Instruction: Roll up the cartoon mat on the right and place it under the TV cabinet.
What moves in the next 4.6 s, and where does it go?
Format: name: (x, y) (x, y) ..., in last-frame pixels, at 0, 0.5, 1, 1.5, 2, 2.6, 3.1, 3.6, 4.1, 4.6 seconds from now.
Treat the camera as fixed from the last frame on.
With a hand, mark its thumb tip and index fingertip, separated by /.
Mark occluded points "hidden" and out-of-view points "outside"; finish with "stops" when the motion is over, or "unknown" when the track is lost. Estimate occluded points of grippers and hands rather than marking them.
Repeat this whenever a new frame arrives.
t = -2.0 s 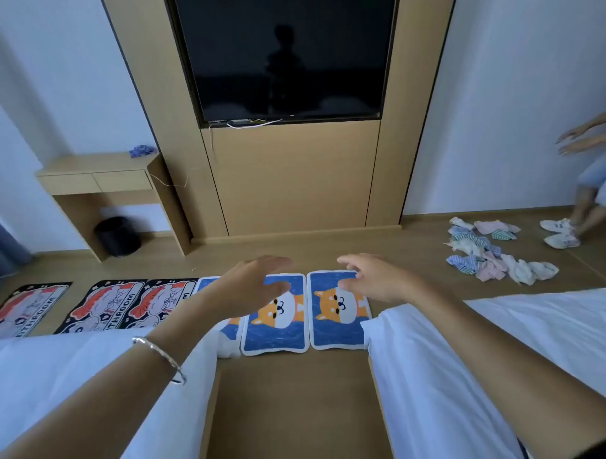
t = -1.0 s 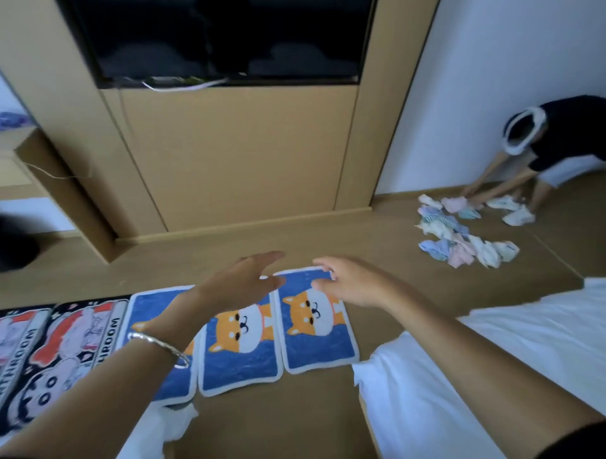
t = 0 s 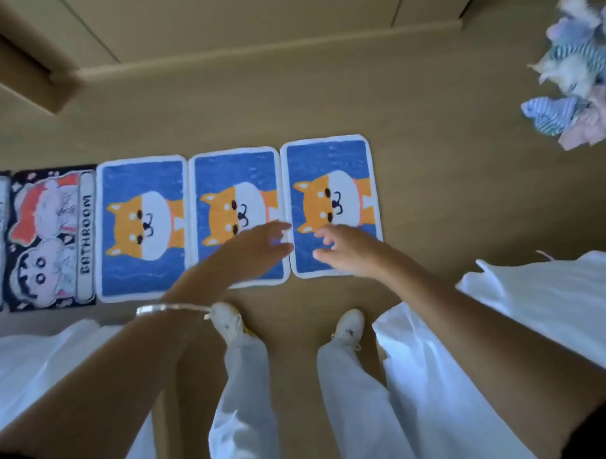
blue cartoon Shiba dog mat: (333, 205) (333, 205) (333, 205) (336, 209) (336, 199) (329, 196) stops
left hand: (297, 248)/(292, 226) (296, 252)/(297, 241) (296, 253)/(297, 249) (307, 261)/(308, 252) (318, 248)/(318, 241) (300, 254)/(298, 252) (299, 246)/(301, 244) (304, 241)/(307, 238) (306, 241)/(309, 237) (301, 244)/(300, 240)
right hand: (313, 249)/(314, 229) (318, 253)/(322, 243) (330, 276)/(327, 252) (335, 276)/(331, 258) (332, 239)/(334, 241) (318, 251)/(316, 250) (324, 244)/(323, 242) (328, 261)/(327, 251) (328, 245)/(331, 244) (343, 260)/(336, 244)

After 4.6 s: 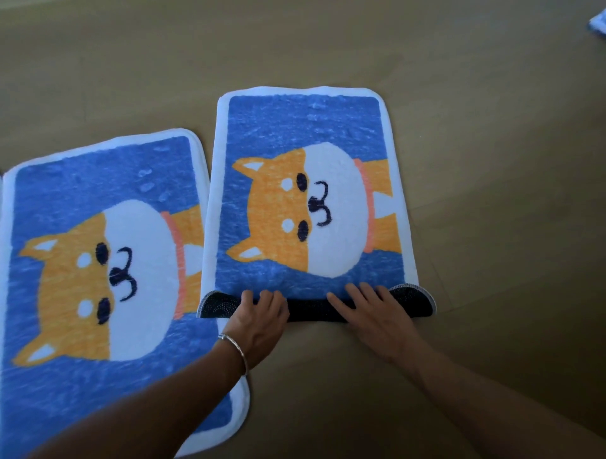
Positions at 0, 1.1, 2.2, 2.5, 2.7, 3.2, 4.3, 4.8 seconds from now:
blue cartoon Shiba dog mat: (311, 208) (323, 220) (324, 219) (337, 229) (339, 233) (340, 233) (338, 232) (338, 241)
left hand: (266, 320)/(264, 309) (280, 319)/(297, 288) (306, 319)/(316, 297) (293, 335)/(309, 306) (312, 317)/(315, 296) (318, 322)/(328, 298) (327, 317)/(327, 290) (329, 325)/(333, 293)
right hand: (370, 337)/(347, 302) (376, 312)/(360, 290) (376, 326)/(364, 300) (361, 319)/(358, 305) (370, 348)/(357, 310) (374, 343)/(359, 305) (367, 314)/(353, 285) (354, 323)/(356, 294)

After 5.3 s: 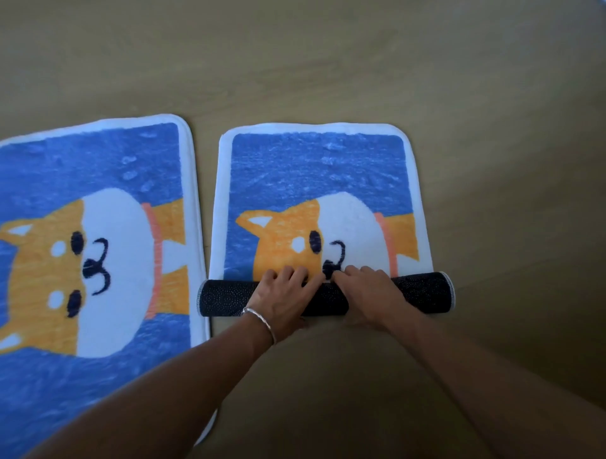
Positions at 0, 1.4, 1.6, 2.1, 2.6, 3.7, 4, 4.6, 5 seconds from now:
blue cartoon Shiba dog mat: (322, 229) (321, 245) (321, 249) (322, 255) (321, 263) (325, 285) (324, 288) (323, 308) (305, 370)
left hand: (308, 320)/(316, 274) (308, 311)/(313, 277) (314, 314)/(315, 274) (308, 307)/(315, 259) (305, 297)/(311, 252) (316, 321)/(315, 250) (315, 323)/(309, 257) (312, 327)/(308, 274) (283, 384)/(296, 323)
right hand: (340, 307)/(333, 280) (331, 316)/(328, 277) (342, 306)/(336, 277) (330, 301)/(325, 263) (330, 307)/(318, 250) (326, 315)/(320, 253) (323, 320)/(332, 267) (316, 340)/(335, 289) (297, 418)/(323, 344)

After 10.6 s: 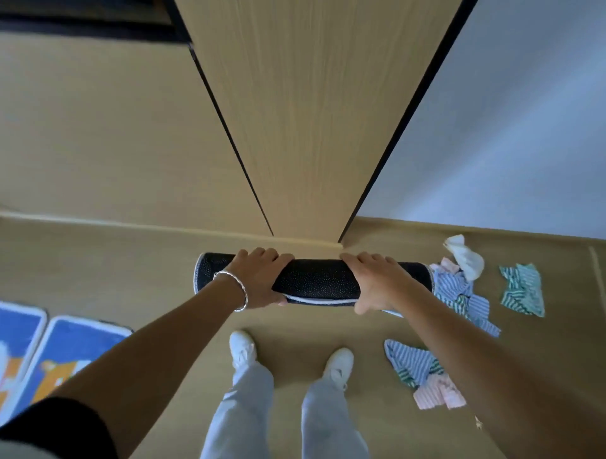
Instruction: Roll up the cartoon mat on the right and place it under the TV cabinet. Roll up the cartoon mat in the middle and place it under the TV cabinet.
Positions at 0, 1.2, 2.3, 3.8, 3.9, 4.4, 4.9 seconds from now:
blue cartoon Shiba dog mat: (315, 280) (293, 279) (291, 253) stops
left hand: (291, 297)/(294, 254) (280, 282)/(283, 267) (277, 257)/(281, 252) (150, 235)/(179, 220) (38, 278)/(83, 253) outside unknown
right hand: (356, 304)/(340, 249) (310, 291)/(308, 273) (305, 266)/(312, 262) (265, 223)/(258, 195) (167, 258)/(174, 217) outside unknown

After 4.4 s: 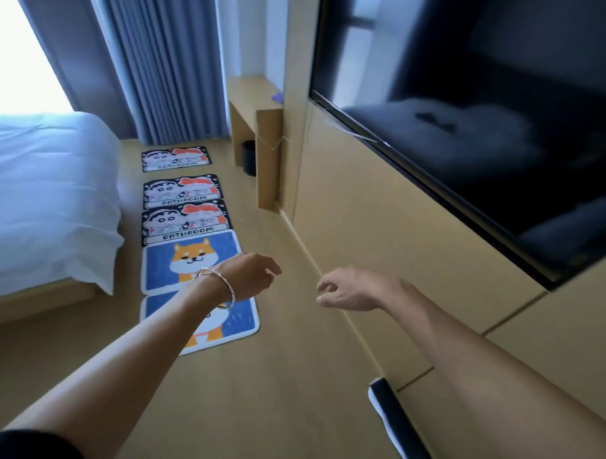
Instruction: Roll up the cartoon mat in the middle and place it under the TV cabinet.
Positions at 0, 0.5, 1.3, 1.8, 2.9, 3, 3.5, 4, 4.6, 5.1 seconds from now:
blue cartoon Shiba dog mat: (212, 323) (212, 323) (212, 323) (212, 323) (212, 323) (212, 323) (212, 323) (212, 323) (203, 316) (224, 316)
left hand: (270, 271)/(282, 271) (96, 262)/(114, 260) (20, 176)/(34, 176) (42, 138)/(55, 142) (67, 176)/(80, 185) (64, 188)/(77, 197) (84, 254)/(94, 261) (122, 297)/(131, 301) (138, 317)/(146, 317) (163, 323)/(169, 322)
right hand: (316, 298)/(316, 287) (148, 261)/(162, 255) (69, 172)/(81, 177) (78, 140)/(90, 147) (85, 203)/(99, 216) (74, 220)/(83, 233) (84, 284)/(86, 294) (122, 321)/(125, 324) (139, 337)/(147, 338) (169, 343)/(172, 342)

